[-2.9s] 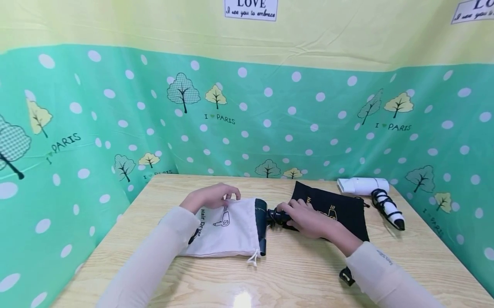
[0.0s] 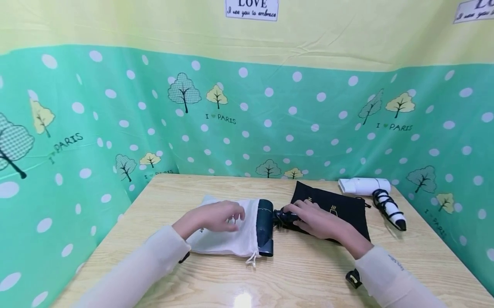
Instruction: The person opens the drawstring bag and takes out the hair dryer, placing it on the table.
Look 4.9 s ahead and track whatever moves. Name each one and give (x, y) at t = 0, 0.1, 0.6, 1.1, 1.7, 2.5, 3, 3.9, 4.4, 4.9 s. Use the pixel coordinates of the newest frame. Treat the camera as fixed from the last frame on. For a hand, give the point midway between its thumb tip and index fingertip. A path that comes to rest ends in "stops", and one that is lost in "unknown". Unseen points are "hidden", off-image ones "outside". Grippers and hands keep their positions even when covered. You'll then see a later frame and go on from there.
dark green hair dryer: (267, 221) (267, 221) (267, 221) (265, 219) (266, 218) (266, 218) (268, 215) (261, 182) (252, 183) (249, 185)
left hand: (237, 228) (242, 220) (244, 204) (230, 207) (232, 210) (235, 259) (226, 257) (228, 259) stops
right hand: (287, 219) (287, 219) (286, 219) (288, 218) (287, 217) (287, 218) (292, 215) (280, 189) (268, 189) (264, 190)

